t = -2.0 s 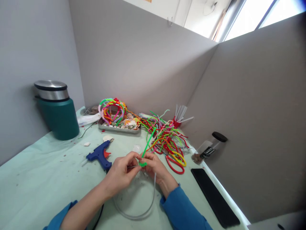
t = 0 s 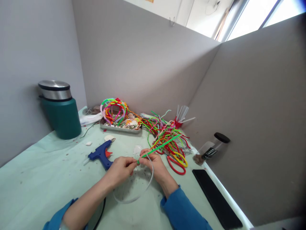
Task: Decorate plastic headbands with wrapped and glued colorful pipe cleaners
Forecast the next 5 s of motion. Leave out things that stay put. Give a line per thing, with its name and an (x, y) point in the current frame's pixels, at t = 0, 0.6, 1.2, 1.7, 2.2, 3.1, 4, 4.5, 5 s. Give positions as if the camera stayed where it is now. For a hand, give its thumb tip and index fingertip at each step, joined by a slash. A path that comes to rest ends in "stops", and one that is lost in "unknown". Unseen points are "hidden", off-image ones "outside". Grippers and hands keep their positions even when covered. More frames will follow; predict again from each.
translucent white plastic headband: (130, 201) outside (136, 228) (137, 211) (137, 211) (133, 209) (151, 228) (138, 213) (133, 201)
green pipe cleaner: (156, 149) (147, 146) (144, 154) (149, 150) (154, 154) (155, 150) (146, 151) (147, 148) (151, 154)
left hand: (138, 163)/(133, 174) (142, 169)/(137, 179) (143, 170)/(142, 177) (141, 164)/(144, 162) (137, 154)/(136, 160) (138, 162)/(132, 172) (144, 169)/(139, 178) (140, 160)/(140, 161) (138, 153)/(136, 158)

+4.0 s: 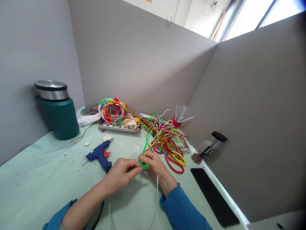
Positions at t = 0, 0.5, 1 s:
translucent white plastic headband: (150, 227) (137, 212) (131, 200)
left hand: (142, 168)/(137, 178) (138, 159)/(138, 161) (136, 153)/(134, 158)

